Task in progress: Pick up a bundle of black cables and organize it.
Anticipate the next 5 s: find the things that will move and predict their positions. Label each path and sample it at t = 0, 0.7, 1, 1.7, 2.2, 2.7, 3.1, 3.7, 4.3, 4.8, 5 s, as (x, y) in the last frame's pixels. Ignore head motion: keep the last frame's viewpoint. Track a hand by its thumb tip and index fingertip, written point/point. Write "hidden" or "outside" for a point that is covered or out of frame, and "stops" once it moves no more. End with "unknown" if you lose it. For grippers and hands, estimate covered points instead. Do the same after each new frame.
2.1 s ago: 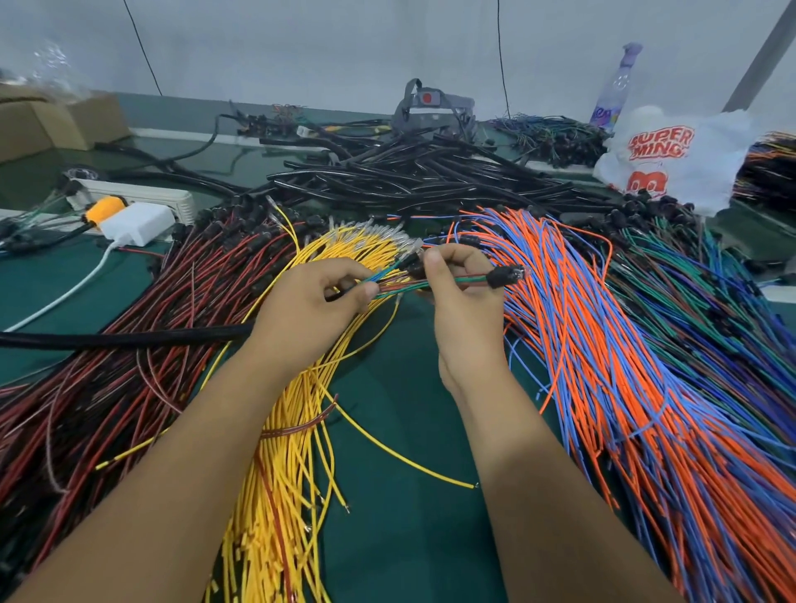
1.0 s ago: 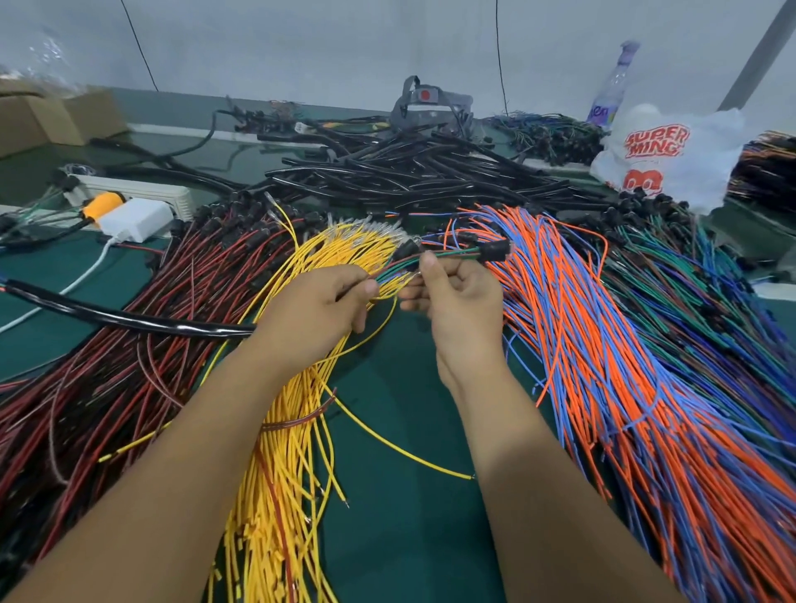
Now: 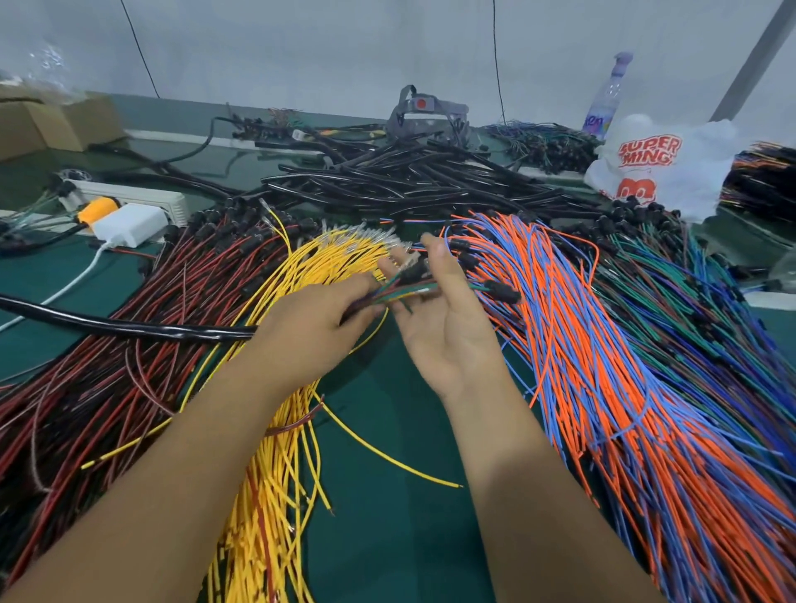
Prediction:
black sleeved cable harness: (218, 333) (224, 330) (227, 331) (218, 334) (231, 333) (222, 339) (226, 339) (223, 341) (209, 327) (186, 321) (195, 318)
left hand: (379, 306)/(375, 302) (388, 317)/(355, 321) (375, 314)/(367, 318) (374, 285)/(363, 292) (382, 297)/(364, 315) (365, 276)/(354, 323) (365, 275)/(342, 323) (359, 273)/(367, 321) (370, 288)/(369, 276) (353, 286)/(360, 273) (359, 281)/(362, 256)
right hand: (430, 246)/(416, 241) (424, 240)/(426, 250) (445, 243)/(425, 276) (423, 247)/(398, 253) (419, 242)/(405, 265) (396, 264)/(393, 265) (388, 270)/(386, 271) (385, 274)/(380, 275) (401, 262)/(400, 244) (379, 280)/(378, 272) (403, 270)/(401, 258)

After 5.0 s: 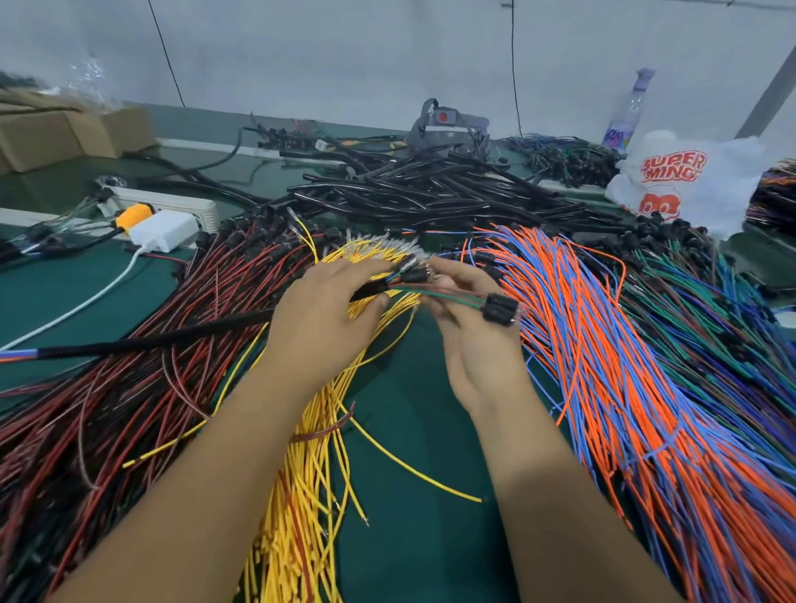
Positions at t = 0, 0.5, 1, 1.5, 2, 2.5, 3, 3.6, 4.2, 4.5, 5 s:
black sleeved cable harness: (230, 323) (203, 332) (204, 331) (197, 322) (212, 319) (203, 311) (215, 319) (217, 327) (218, 312) (260, 314) (268, 246)
left hand: (387, 292)/(390, 267) (358, 280)/(353, 272) (377, 286)/(376, 273) (372, 279)/(369, 264) (373, 290)/(382, 286) (366, 281)/(376, 289) (381, 285)/(388, 291) (384, 303)/(391, 297) (369, 253)/(359, 252) (405, 279)/(417, 203) (299, 245)/(296, 249)
right hand: (432, 282)/(430, 270) (426, 280)/(423, 265) (417, 281)/(422, 267) (412, 289)/(418, 283) (434, 281)/(426, 282) (427, 284)/(413, 283) (426, 279)/(422, 283) (418, 307)/(404, 307) (405, 290)/(406, 282) (400, 309)/(388, 282) (357, 274)/(352, 250)

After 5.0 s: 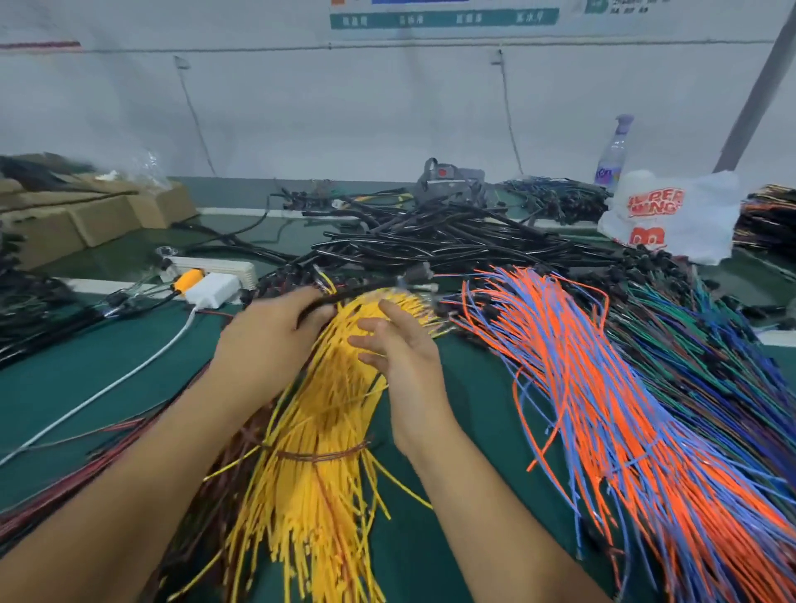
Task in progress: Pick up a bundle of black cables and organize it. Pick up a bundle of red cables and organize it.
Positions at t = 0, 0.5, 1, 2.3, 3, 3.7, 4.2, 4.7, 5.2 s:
black sleeved cable harness: (308, 306) (28, 216) outside stops
bunch of red, yellow, orange and blue wires: hidden hidden hidden (247, 335) (247, 320) (418, 411) (460, 447) (444, 465) (396, 420)
left hand: (330, 301)/(326, 304) (69, 217)/(85, 212) (4, 410)/outside (246, 337)/(243, 325) (259, 296)/(262, 303) (364, 329)/(378, 377) (419, 347)/(408, 352) (416, 330)/(438, 327) (420, 338)/(435, 349)
right hand: (375, 321)/(371, 302) (149, 374)/(129, 381) (274, 360)/(248, 376) (367, 370)/(350, 380) (377, 357)/(355, 374) (489, 335)/(470, 340) (470, 336)/(454, 346) (419, 339)/(409, 342) (439, 324)/(429, 336)

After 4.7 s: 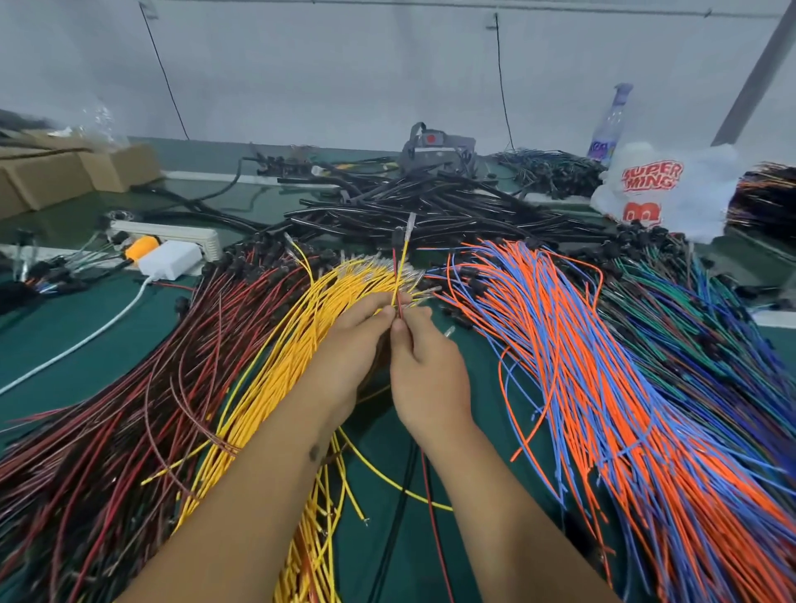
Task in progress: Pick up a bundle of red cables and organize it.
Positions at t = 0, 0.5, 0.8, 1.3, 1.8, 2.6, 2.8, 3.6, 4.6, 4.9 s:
bunch of red, yellow, orange and blue wires: (420, 454) (368, 406) (383, 413) (342, 445) (324, 472) (362, 404) (363, 401) (334, 366) (355, 402) (347, 403)
left hand: (393, 306)/(418, 302) (397, 314)/(414, 327) (417, 332)/(423, 357) (384, 318)/(398, 339) (373, 311)/(367, 344) (364, 301)/(386, 307) (361, 304)/(385, 305) (285, 278)/(309, 284) (408, 326)/(419, 351) (387, 312)/(394, 335)
right hand: (396, 316)/(385, 319) (418, 299)/(407, 313) (433, 297)/(436, 331) (489, 332)/(484, 316) (482, 342)/(489, 328) (430, 313)/(442, 337) (443, 296)/(443, 308) (411, 333)/(432, 362) (435, 303)/(431, 315) (394, 313)/(390, 309)

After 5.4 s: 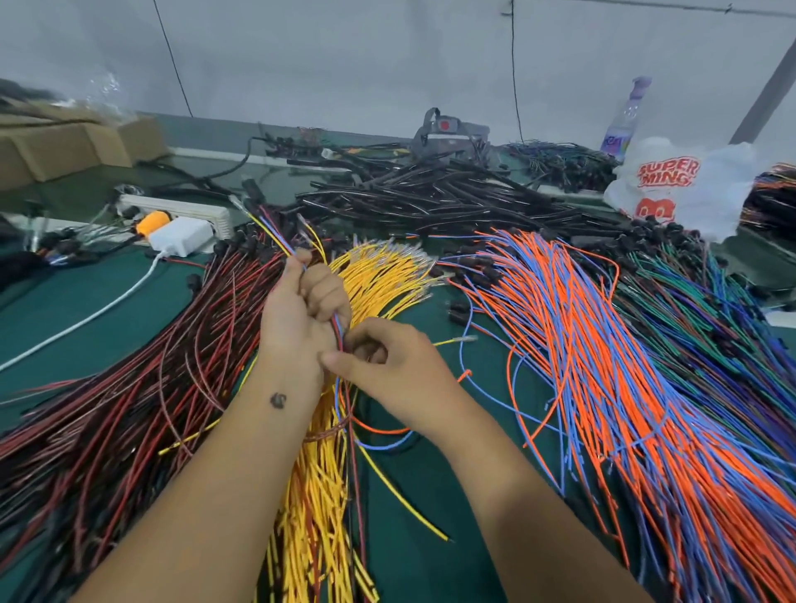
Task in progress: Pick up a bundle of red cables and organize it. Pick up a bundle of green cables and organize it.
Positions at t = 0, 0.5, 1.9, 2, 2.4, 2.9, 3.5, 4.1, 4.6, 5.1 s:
bunch of red, yellow, orange and blue wires: (342, 367) (369, 324) (257, 355) (283, 357) (359, 385) (372, 315) (331, 312) (486, 451) (486, 452) (485, 435)
left hand: (301, 254)/(309, 260) (301, 246)/(315, 253) (258, 240)/(256, 231) (290, 241)/(291, 235) (348, 263)/(366, 278) (284, 247)/(287, 248) (281, 103)/(312, 124) (496, 317)/(520, 341) (497, 318)/(520, 347) (489, 317)/(516, 341)
right hand: (321, 355)/(344, 363) (382, 342)/(384, 338) (416, 315)/(408, 319) (416, 315)/(409, 297) (403, 316)/(393, 322) (396, 324)/(397, 313) (331, 428)/(353, 436) (632, 323)/(625, 339) (675, 361)/(676, 381) outside

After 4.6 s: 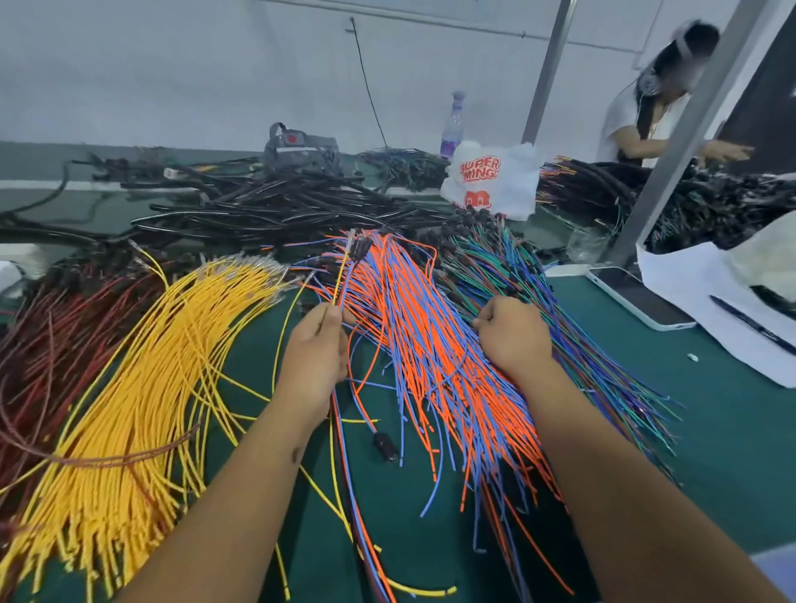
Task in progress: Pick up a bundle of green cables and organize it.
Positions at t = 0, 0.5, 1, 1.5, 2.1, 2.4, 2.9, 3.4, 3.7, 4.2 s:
bunch of red, yellow, orange and blue wires: (336, 423) (334, 408) (335, 414) (335, 416) (332, 405) stops
bunch of green and purple wires: hidden hidden hidden hidden (602, 141) (586, 198) (566, 274) (550, 333) (561, 344) (597, 280)
right hand: (478, 315)/(483, 330) (546, 229)/(542, 233) (545, 280)/(539, 261) (496, 302)/(509, 300) (654, 143)/(643, 152) (499, 301)/(518, 271) (605, 247)/(604, 254) (510, 311)/(507, 303) (504, 295)/(513, 293) (590, 142)/(581, 150)

